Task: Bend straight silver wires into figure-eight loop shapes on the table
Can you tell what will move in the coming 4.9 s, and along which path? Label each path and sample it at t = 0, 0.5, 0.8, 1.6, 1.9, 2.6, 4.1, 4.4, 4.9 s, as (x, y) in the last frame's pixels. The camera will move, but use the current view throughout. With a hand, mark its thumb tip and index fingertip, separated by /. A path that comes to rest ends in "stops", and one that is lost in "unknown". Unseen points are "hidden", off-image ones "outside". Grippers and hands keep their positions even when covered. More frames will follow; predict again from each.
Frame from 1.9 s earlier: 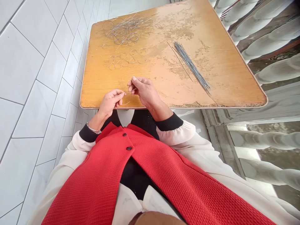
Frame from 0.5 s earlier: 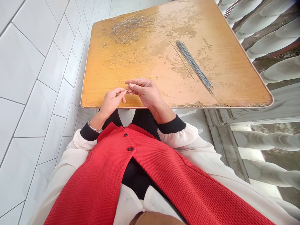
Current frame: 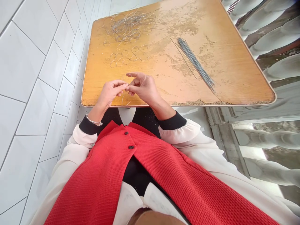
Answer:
thin silver wire: (128, 87) (125, 89) (126, 88) (125, 90) (125, 89) (125, 90) (120, 83) (122, 85) (123, 87)
left hand: (128, 83)/(128, 87) (127, 73)/(125, 80) (125, 72)/(130, 81) (120, 73)/(127, 79) (123, 78)/(123, 83) (126, 82)/(125, 87) (122, 76)/(118, 82) (123, 79)/(121, 85) (122, 85)/(121, 89)
right hand: (122, 88)/(125, 77) (120, 90)/(124, 89) (122, 88)/(126, 92) (120, 88)/(123, 92) (121, 87)/(124, 92) (120, 90)/(124, 94) (125, 83)/(126, 88) (125, 84)/(125, 88) (123, 88)/(124, 93)

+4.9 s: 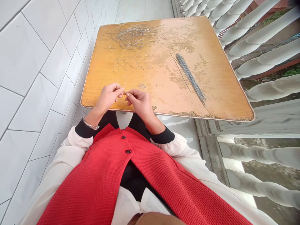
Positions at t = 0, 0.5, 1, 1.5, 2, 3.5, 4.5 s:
thin silver wire: (124, 91) (125, 90) (121, 88) (122, 89) (123, 89) (129, 80) (129, 82)
left hand: (123, 89)/(121, 93) (125, 89)/(123, 94) (124, 85)/(121, 89) (123, 83)/(121, 88) (123, 84)/(121, 88) (128, 78)/(131, 88) (124, 76)/(128, 86)
right hand: (123, 92)/(124, 98) (124, 92)/(123, 97) (126, 92)/(126, 93) (128, 87)/(128, 92) (126, 93)/(126, 96) (127, 75)/(131, 78) (128, 78)/(129, 77)

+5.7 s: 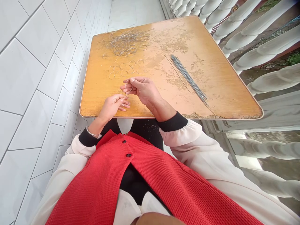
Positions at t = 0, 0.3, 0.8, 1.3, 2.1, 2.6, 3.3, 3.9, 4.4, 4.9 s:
left hand: (123, 98)/(127, 99) (124, 96)/(127, 98) (128, 103)/(128, 100) (128, 101)/(127, 98) (124, 89)/(124, 93) (123, 88)/(122, 92) (126, 90)/(125, 93) (127, 89)/(124, 93) (128, 94)/(126, 94) (126, 98)/(126, 96)
right hand: (127, 73)/(124, 83) (127, 75)/(125, 82) (128, 75)/(126, 82) (123, 95)/(125, 96) (125, 96)/(126, 98) (122, 95)/(128, 99) (121, 94)/(126, 99) (126, 98)/(126, 101) (130, 96)/(128, 99) (128, 91)/(129, 97)

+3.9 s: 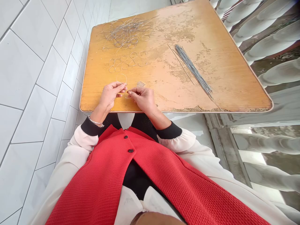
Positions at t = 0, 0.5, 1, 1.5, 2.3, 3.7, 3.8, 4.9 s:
thin silver wire: (126, 88) (127, 87) (128, 87) (127, 86) (127, 83) (132, 85) stops
left hand: (127, 83)/(124, 87) (129, 88)/(126, 88) (127, 92)/(126, 90) (126, 91)/(127, 90) (127, 88)/(127, 87) (131, 77)/(138, 93) (131, 77)/(139, 94) (130, 85)/(132, 92)
right hand: (127, 92)/(127, 95) (131, 90)/(128, 93) (129, 85)/(129, 91) (129, 86)/(126, 90) (129, 86)/(131, 92) (128, 77)/(132, 81) (129, 77)/(132, 80) (131, 72)/(132, 79)

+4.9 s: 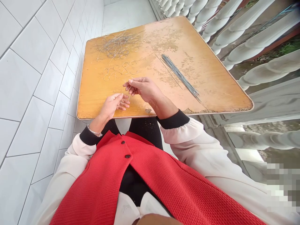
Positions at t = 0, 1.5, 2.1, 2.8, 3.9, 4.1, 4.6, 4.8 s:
left hand: (124, 91)/(127, 98) (127, 96)/(129, 100) (123, 94)/(127, 97) (128, 96)/(126, 99) (125, 81)/(122, 89) stops
right hand: (124, 80)/(125, 87) (122, 79)/(125, 86) (123, 85)/(126, 89) (123, 89)/(129, 93) (120, 98)/(126, 101) (120, 97)/(126, 101) (125, 85)/(129, 90) (125, 84)/(130, 90)

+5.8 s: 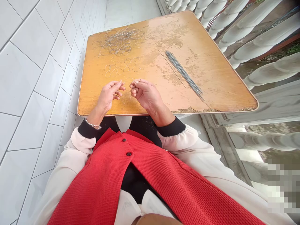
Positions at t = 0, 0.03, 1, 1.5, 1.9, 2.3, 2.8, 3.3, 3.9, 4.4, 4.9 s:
left hand: (124, 79)/(123, 86) (124, 80)/(123, 87) (125, 93)/(127, 92) (125, 93)/(125, 93) (125, 91)/(125, 91) (125, 93)/(125, 92) (125, 91)/(127, 89) (128, 93)/(129, 93) (127, 93)/(130, 90) (125, 88)/(124, 87) (126, 90)/(127, 86)
right hand: (129, 80)/(134, 85) (129, 80)/(135, 85) (126, 95)/(127, 95) (127, 93)/(128, 94) (126, 92)/(127, 94) (125, 93)/(126, 95) (132, 92)/(129, 96) (130, 96)/(125, 96) (130, 95)/(126, 93) (130, 90)/(129, 94) (130, 91)/(129, 93)

